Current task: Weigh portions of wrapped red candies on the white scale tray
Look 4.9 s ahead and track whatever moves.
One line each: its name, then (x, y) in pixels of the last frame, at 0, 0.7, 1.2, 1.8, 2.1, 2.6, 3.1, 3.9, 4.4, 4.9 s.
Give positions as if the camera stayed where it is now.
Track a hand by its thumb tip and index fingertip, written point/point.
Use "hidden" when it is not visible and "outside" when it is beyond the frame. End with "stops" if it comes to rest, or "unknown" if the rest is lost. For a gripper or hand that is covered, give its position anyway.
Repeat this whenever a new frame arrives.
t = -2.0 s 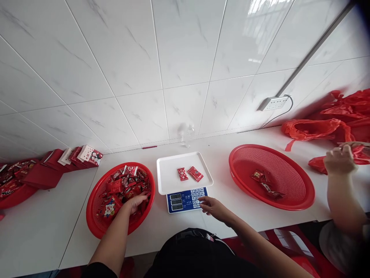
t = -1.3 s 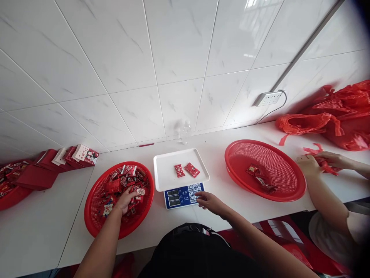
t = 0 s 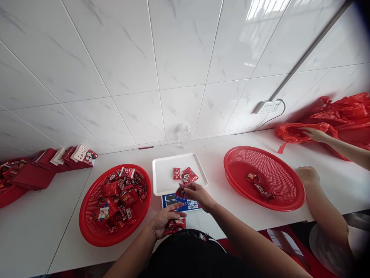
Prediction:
handful of red wrapped candies: (175, 223) (174, 217) (179, 228) (174, 219) (173, 200) (164, 203) (172, 209) (155, 213) (163, 212) (174, 214)
left hand: (179, 217)/(182, 206) (176, 204)/(174, 201) (181, 223)/(178, 201) (179, 203)/(180, 204) (172, 191)/(172, 189) (164, 197)/(165, 196) (175, 206)/(175, 206) (159, 210)/(159, 208) (166, 209)/(165, 208) (177, 212)/(175, 215)
right hand: (182, 190)/(183, 188) (180, 204)/(181, 202) (177, 211)/(177, 216) (181, 205)/(186, 209) (179, 209)/(175, 208) (185, 184)/(185, 177) (178, 191)/(177, 186) (179, 185)/(173, 174) (189, 179)/(185, 170) (176, 224)/(172, 223)

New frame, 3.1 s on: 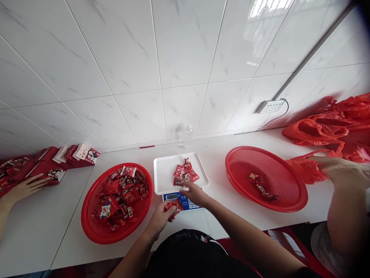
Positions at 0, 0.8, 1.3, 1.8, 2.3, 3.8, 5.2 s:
handful of red wrapped candies: (173, 208) (156, 211) (164, 211) (176, 213) (187, 209) (187, 210) (171, 208)
left hand: (177, 205)/(176, 204) (160, 208)/(160, 207) (167, 207)/(167, 206) (178, 210)/(177, 214) (129, 214)/(124, 212) (133, 200)/(125, 191) (167, 197)/(175, 199)
right hand: (179, 189)/(178, 185) (180, 184)/(174, 173) (190, 178)/(186, 169) (177, 222)/(173, 222) (186, 215)/(184, 213) (187, 215)/(184, 212) (175, 203)/(171, 200)

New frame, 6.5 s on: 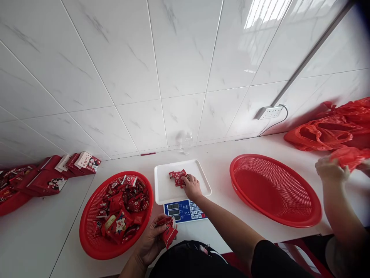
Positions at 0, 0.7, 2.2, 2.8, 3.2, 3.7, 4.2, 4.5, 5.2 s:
handful of red wrapped candies: (169, 230) (170, 227) (174, 216) (165, 221) (173, 224) (156, 226) (158, 229) (167, 224) (188, 216)
square red candy packet: hidden hidden hidden (184, 183) (187, 174) stops
small dark red candy bar: hidden hidden hidden hidden hidden hidden (180, 183) (179, 186) (173, 180)
left hand: (167, 225)/(165, 216) (169, 222)/(168, 214) (175, 209)/(176, 209) (165, 211)/(166, 212) (177, 225)/(176, 215) (160, 220)/(157, 215) (162, 234)/(158, 223) (169, 226)/(167, 219) (142, 200)/(137, 193)
right hand: (184, 185)/(181, 177) (244, 174)/(251, 168) (227, 189)/(228, 178) (188, 183)/(188, 181) (174, 223)/(173, 220) (193, 178)/(192, 176) (182, 187)/(182, 184) (182, 188)/(183, 180) (187, 219)/(185, 219)

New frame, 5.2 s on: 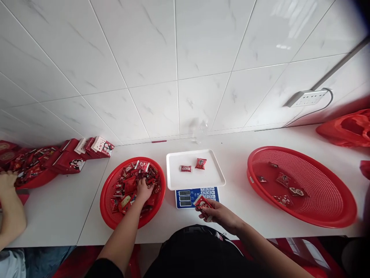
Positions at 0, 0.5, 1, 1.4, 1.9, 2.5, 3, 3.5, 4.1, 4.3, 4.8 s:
handful of red wrapped candies: (203, 204) (206, 205) (204, 204) (206, 205) (204, 205) (210, 207) (210, 208) (210, 208) (207, 210) (209, 210) (209, 208)
plain red candy packet: hidden hidden hidden hidden hidden (185, 188) (189, 174) stops
left hand: (155, 185)/(150, 178) (148, 189)/(151, 188) (152, 202)/(152, 189) (152, 193)/(149, 190) (160, 182)/(161, 180) (184, 183)/(181, 176) (187, 184)/(189, 181) (150, 188)/(152, 184) (145, 190)/(145, 186) (145, 186)/(144, 186) (191, 172)/(187, 169)
right hand: (202, 207)/(199, 206) (204, 207)/(202, 207) (202, 206)/(199, 206) (204, 206)/(201, 206) (203, 207)/(200, 207) (208, 208)/(205, 207) (207, 209)/(205, 208) (208, 210)/(205, 210) (206, 211)/(203, 212) (207, 211)/(205, 211) (207, 209)/(205, 209)

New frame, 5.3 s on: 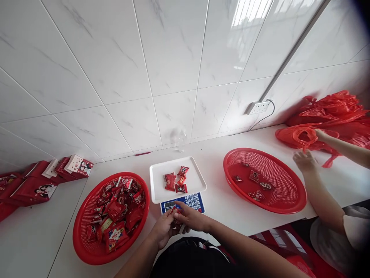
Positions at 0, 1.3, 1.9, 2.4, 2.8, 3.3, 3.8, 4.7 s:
handful of red wrapped candies: (176, 218) (172, 221) (191, 215) (193, 214) (192, 215) (191, 214) (180, 217) (162, 218)
left hand: (177, 208)/(181, 212) (171, 219)/(174, 213) (124, 215)/(121, 211) (116, 217)/(110, 215) unknown
right hand: (173, 211)/(173, 201) (172, 221)/(167, 220) (188, 216)/(186, 218) (188, 215)/(188, 216) (188, 216)/(187, 215) (186, 215)/(186, 215) (180, 222)/(178, 200) (184, 218)/(181, 215)

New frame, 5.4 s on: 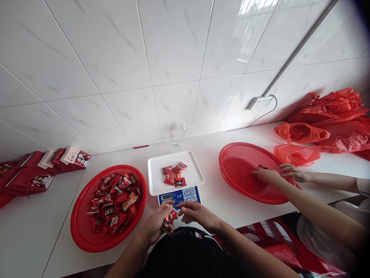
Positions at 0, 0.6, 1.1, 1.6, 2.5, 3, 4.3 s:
handful of red wrapped candies: (169, 221) (175, 212) (174, 212) (173, 210) (196, 213) (195, 213) (151, 212)
left hand: (172, 204)/(174, 203) (176, 207)/(177, 210) (173, 203)/(174, 208) (169, 200)/(170, 205) (194, 203)/(195, 211) (195, 207)/(192, 208) (152, 209)/(152, 211)
right hand: (181, 208)/(177, 209) (180, 203)/(184, 208) (181, 208)/(184, 212) (181, 207)/(184, 212) (207, 207)/(205, 215) (230, 190)/(226, 182) (165, 177)/(166, 169)

